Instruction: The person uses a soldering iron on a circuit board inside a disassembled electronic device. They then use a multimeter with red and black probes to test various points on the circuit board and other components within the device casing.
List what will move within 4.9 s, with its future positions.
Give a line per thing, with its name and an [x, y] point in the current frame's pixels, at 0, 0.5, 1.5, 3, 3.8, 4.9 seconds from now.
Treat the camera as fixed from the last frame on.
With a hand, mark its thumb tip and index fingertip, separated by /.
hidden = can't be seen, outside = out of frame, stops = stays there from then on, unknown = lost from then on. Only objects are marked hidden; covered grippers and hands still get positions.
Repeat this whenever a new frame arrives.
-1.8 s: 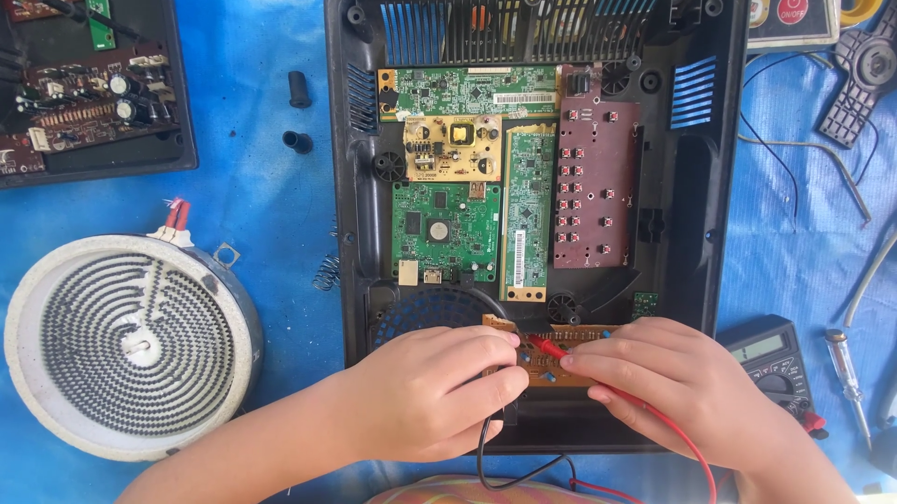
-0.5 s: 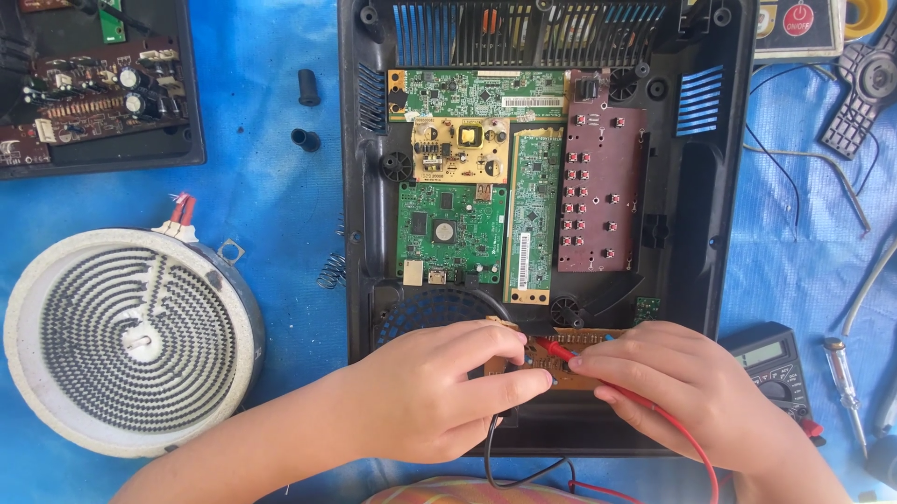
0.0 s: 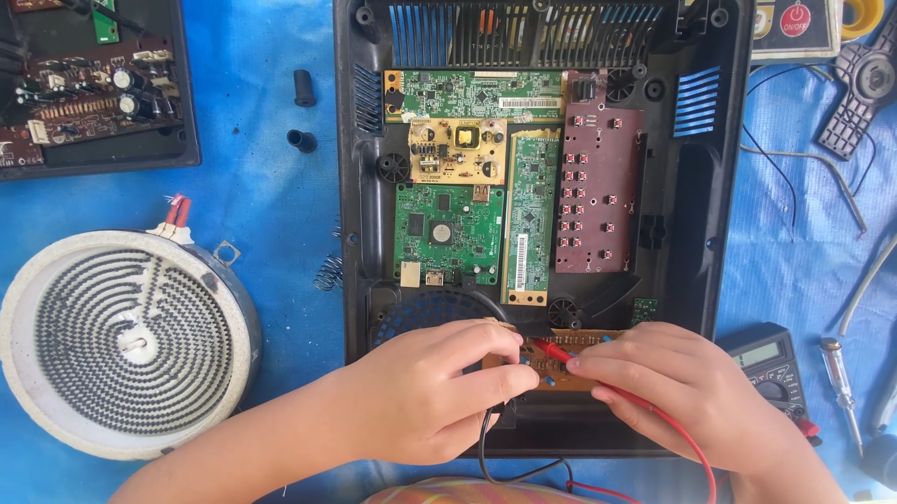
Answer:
red multimeter probe: [563, 356] [567, 359] [568, 361] [574, 363] [574, 364] [589, 370]
black multimeter probe: [507, 367] [505, 375] [508, 380] [507, 392] [505, 395] [515, 384]
right hand: [598, 397]/[576, 364] [603, 401]/[579, 367] [608, 398]/[587, 369] [606, 399]/[590, 373] [607, 399]/[590, 373] [614, 403]/[606, 381]

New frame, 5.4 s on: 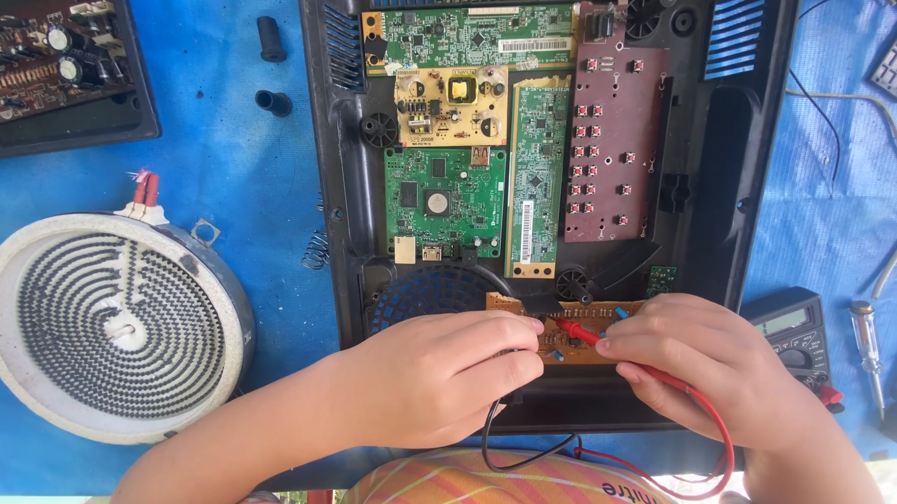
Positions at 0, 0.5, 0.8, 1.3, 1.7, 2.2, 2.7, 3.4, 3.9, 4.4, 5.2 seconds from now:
red multimeter probe: [591, 339] [589, 338] [589, 339] [605, 341] [601, 340] [602, 339] [602, 341] [613, 344] [844, 443] [732, 365] [697, 269]
black multimeter probe: [512, 358] [510, 355] [510, 356] [521, 359] [521, 359] [522, 358] [523, 360] [541, 408] [561, 481] [667, 384] [636, 293]
left hand: [501, 385]/[536, 366] [504, 382]/[539, 365] [505, 383]/[539, 366] [522, 396]/[541, 374] [523, 395]/[537, 374] [525, 395]/[539, 374] [524, 396]/[540, 373] [529, 403]/[556, 416] [526, 488]/[587, 492] [632, 408]/[678, 403] [603, 314]/[653, 320]
right hand: [620, 372]/[609, 347] [615, 374]/[607, 348] [613, 375]/[607, 347] [629, 365]/[625, 353] [621, 365]/[618, 350] [622, 365]/[620, 347] [623, 366]/[621, 349] [643, 337]/[623, 347] outside [750, 394]/[738, 376] [684, 298]/[702, 293]

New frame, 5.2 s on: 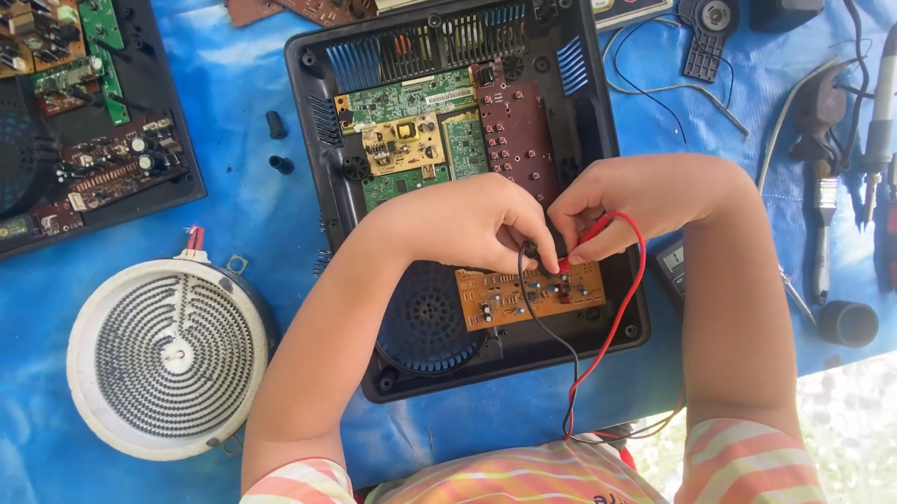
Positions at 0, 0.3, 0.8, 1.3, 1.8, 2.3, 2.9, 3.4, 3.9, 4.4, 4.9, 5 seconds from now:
red multimeter probe: [583, 241] [580, 239] [583, 230] [578, 232] [584, 245] [590, 268] [583, 275] [584, 271] [584, 274] [585, 242] stops
black multimeter probe: [531, 252] [526, 249] [532, 255] [532, 250] [528, 248] [513, 267] [508, 270] [506, 268] [504, 266] [519, 259] stops
left hand: [513, 270]/[549, 269] [508, 268]/[546, 265] [513, 273]/[552, 269] [514, 269]/[547, 267] [522, 270]/[550, 271] [502, 285]/[538, 289] [507, 284]/[540, 287] [507, 285]/[542, 288] [503, 286]/[537, 285] [522, 278]/[555, 274] stops
right hand: [580, 262]/[593, 258] [586, 258]/[593, 258] [584, 255]/[584, 257] [581, 252]/[578, 257] [596, 264]/[605, 256] [582, 293]/[594, 285] [570, 289]/[570, 283] [569, 284]/[567, 283] [565, 285]/[578, 288] [562, 233]/[588, 255] [552, 252]/[571, 259] [552, 254]/[571, 260]

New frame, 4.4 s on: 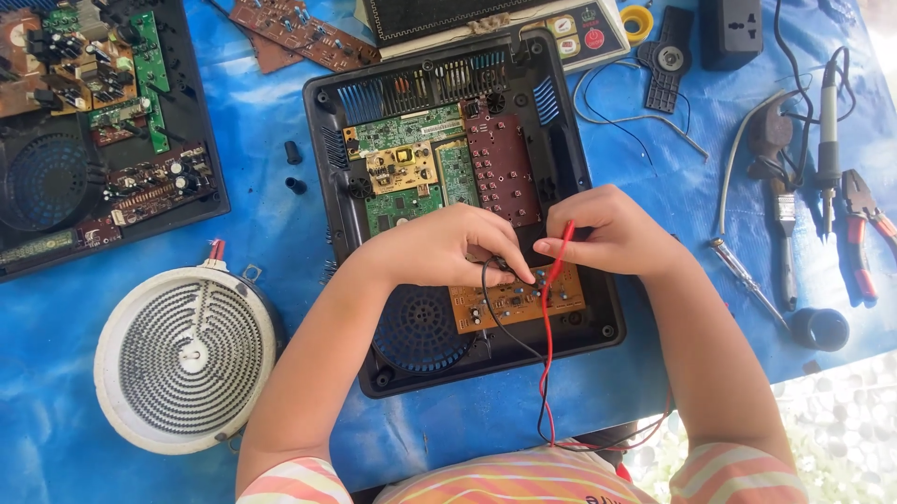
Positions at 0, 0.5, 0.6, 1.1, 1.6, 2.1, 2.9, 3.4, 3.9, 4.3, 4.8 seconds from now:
red multimeter probe: [561, 249] [560, 254] [560, 253] [556, 252] [556, 254] [555, 249] [546, 207] [545, 205] [545, 205] [545, 205] [541, 199]
black multimeter probe: [505, 265] [505, 269] [507, 268] [504, 264] [501, 263] [503, 265] [482, 216] [485, 222] [485, 220] [486, 218] [468, 197]
left hand: [508, 282]/[536, 276] [510, 281]/[539, 279] [510, 282]/[539, 280] [509, 280]/[533, 276] [507, 277]/[533, 276] [502, 276]/[530, 272] [484, 220]/[508, 220] [489, 226]/[512, 222] [490, 226]/[512, 220] [490, 225]/[512, 219] [474, 207]/[493, 208]
right hand: [540, 241]/[564, 261] [534, 260]/[551, 267] [533, 262]/[551, 268] [533, 261]/[545, 263] [532, 260]/[545, 265] [532, 243]/[557, 258] [542, 184]/[547, 200] [542, 181]/[548, 196] [540, 183]/[546, 196] [540, 182]/[547, 197] [545, 178]/[549, 190]

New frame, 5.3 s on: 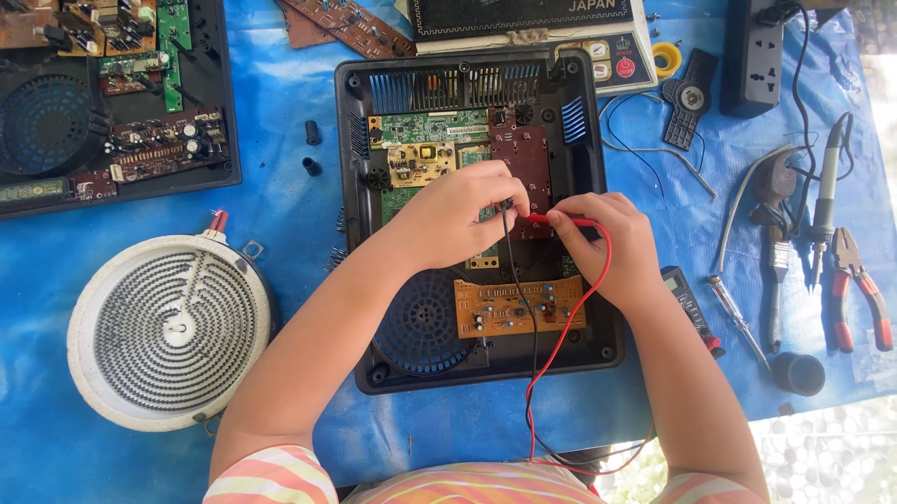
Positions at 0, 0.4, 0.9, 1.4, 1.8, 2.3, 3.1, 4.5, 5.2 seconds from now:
black multimeter probe: [507, 204] [510, 199] [510, 202] [512, 206] [514, 207] [518, 205] [520, 210] [522, 207] [503, 184]
left hand: [509, 212]/[518, 221] [510, 209]/[519, 217] [509, 211]/[519, 221] [513, 214]/[520, 220] [514, 211]/[525, 219] [514, 211]/[528, 217] [517, 214]/[531, 219] [516, 212]/[538, 206] [502, 191]/[520, 185]

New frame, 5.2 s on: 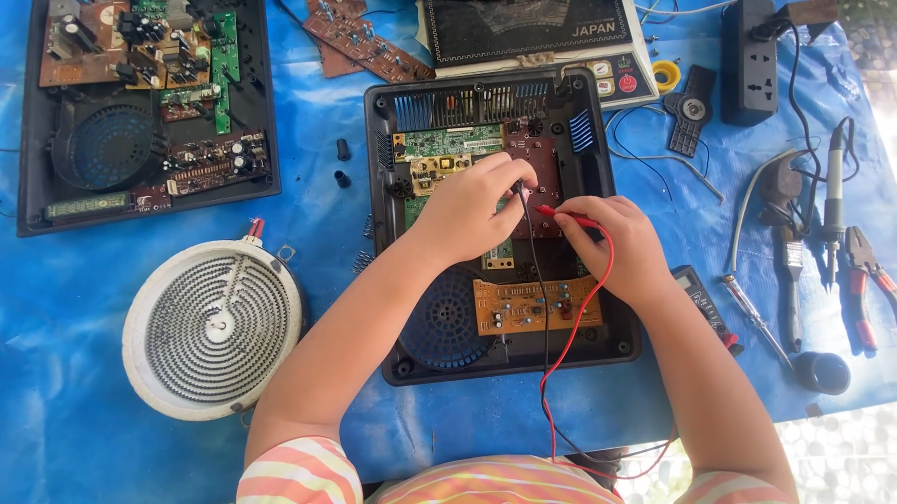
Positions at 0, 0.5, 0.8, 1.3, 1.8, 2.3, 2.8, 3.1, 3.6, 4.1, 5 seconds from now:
red multimeter probe: [566, 217] [559, 220] [561, 218] [559, 210] [553, 211] [549, 213] stops
right hand: [560, 216]/[560, 210] [558, 222]/[556, 214] [558, 221]/[557, 214] [562, 220]/[557, 206] [562, 223]/[555, 211] [558, 226]/[551, 214] [558, 227]/[549, 214] stops

